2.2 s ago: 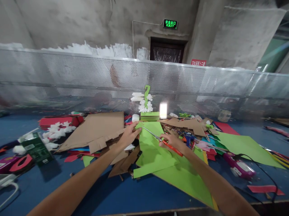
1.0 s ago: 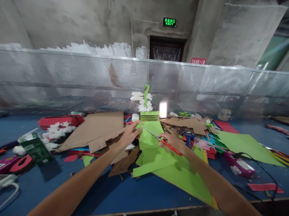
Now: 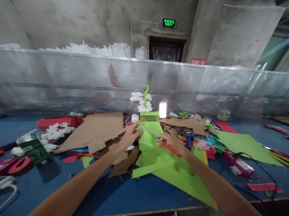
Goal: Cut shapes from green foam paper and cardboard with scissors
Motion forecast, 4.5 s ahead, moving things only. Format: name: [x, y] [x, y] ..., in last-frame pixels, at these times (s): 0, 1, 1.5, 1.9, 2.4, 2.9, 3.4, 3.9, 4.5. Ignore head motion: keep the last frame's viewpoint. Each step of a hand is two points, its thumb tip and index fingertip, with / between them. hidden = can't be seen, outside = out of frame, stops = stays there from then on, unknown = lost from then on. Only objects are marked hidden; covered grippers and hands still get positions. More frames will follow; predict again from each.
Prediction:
red-handled scissors: [161, 142] [161, 142] [160, 142] [161, 140] [167, 142] [173, 143] [174, 147] stops
narrow green paper cutout: [150, 145] [150, 146] [150, 145] [151, 145] [152, 145] [153, 146] [151, 152] [147, 128] [147, 135]
left hand: [145, 130]/[144, 126] [145, 130]/[144, 126] [146, 131]/[144, 125] [144, 130]/[143, 123] [142, 132]/[140, 130] [141, 132]/[139, 132] [142, 137]/[140, 138] [139, 119]/[136, 120] [137, 133]/[135, 133]

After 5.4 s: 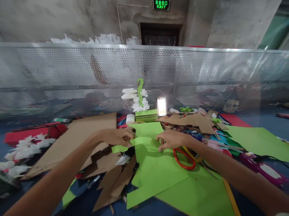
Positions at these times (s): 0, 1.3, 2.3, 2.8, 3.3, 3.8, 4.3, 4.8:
narrow green paper cutout: [141, 142] [131, 123] [152, 144] [148, 144] [141, 146] [143, 147] [144, 153] [142, 153]
thin green paper strip: hidden [157, 116] [197, 121] stops
yellow-handled scissors: [191, 153] [191, 153] [191, 153] [191, 153] [191, 154] [191, 156] [191, 157] [201, 149]
left hand: [133, 145]/[126, 141] [130, 126]/[127, 129] [154, 138]/[148, 136] [141, 148]/[135, 146] [137, 137]/[133, 134] [141, 141]/[141, 137] [141, 139]/[142, 134] [140, 139]/[141, 133]
right hand: [159, 152]/[158, 144] [168, 121]/[171, 126] [150, 131]/[150, 119] [146, 137]/[142, 123] [139, 141]/[137, 125] [143, 139]/[142, 122] [170, 142]/[165, 132] [171, 142]/[168, 137]

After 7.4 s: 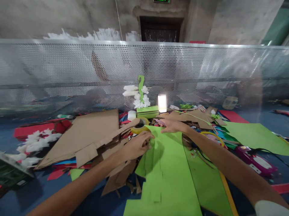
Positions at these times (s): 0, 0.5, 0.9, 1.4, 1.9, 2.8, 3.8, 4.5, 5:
narrow green paper cutout: [153, 165] [153, 166] [154, 166] [156, 164] [155, 153] [155, 154] [155, 166] [149, 157] [149, 157]
notched green paper sheet: [169, 171] [171, 171] [172, 170] [173, 167] [170, 161] [171, 164] [170, 170] stops
pink pen: [160, 122] [160, 122] [161, 122] [162, 121] [162, 119] [161, 143] [158, 150] [157, 156] [157, 161]
left hand: [150, 146]/[154, 139] [145, 154]/[158, 153] [155, 169]/[160, 151] [159, 170]/[159, 151] [159, 169]/[161, 149] [161, 176]/[161, 147] [162, 178]/[163, 159] [150, 194]/[157, 184] outside/[156, 185]
right hand: [160, 132]/[153, 119] [161, 131]/[154, 121] [160, 132]/[155, 121] [160, 131]/[155, 117] [162, 128]/[157, 116] [167, 150]/[157, 142] [157, 155]/[154, 161] [154, 167]/[154, 170] [154, 174]/[154, 175]

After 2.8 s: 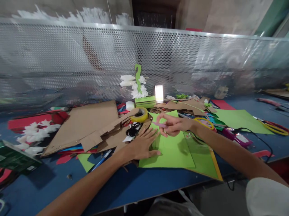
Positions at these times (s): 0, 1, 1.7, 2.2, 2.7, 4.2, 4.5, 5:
narrow green paper cutout: [156, 137] [157, 147] [152, 137] stops
pink pen: [162, 125] [159, 134] [158, 138] [158, 142] [158, 144] [159, 139] stops
left hand: [161, 154]/[161, 132] [162, 156]/[162, 142] [153, 166]/[158, 160] [158, 186]/[158, 161] [175, 201]/[161, 166] [174, 199]/[161, 163] [174, 199]/[161, 162] [171, 198]/[161, 167]
right hand: [168, 131]/[158, 125] [158, 137]/[155, 143] [156, 147]/[155, 150] [156, 152]/[155, 154] [157, 155]/[156, 157] [157, 148]/[157, 150] stops

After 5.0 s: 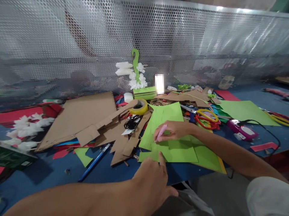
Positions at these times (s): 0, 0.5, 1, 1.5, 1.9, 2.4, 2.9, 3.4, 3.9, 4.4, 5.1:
pink pen: [161, 133] [161, 132] [161, 135] [159, 128] [159, 126] [160, 129] [160, 124] [160, 123] [161, 122] [161, 117] [161, 119]
left hand: [173, 190]/[162, 159] [176, 183]/[164, 157] [176, 182]/[163, 158] [174, 184]/[165, 161] [173, 184]/[165, 163] [175, 182]/[165, 161] [169, 182]/[166, 161] [170, 180]/[167, 161] [174, 175]/[159, 168] [173, 174]/[159, 167] [156, 151]/[164, 146]
right hand: [159, 142]/[157, 145] [159, 142]/[157, 144] [160, 145]/[157, 146] [155, 137]/[157, 138] [156, 134]/[158, 136] [156, 137]/[157, 139] [156, 131]/[158, 134] [156, 130]/[160, 132] [156, 130]/[158, 131] [157, 124]/[160, 127] [157, 124]/[158, 127]

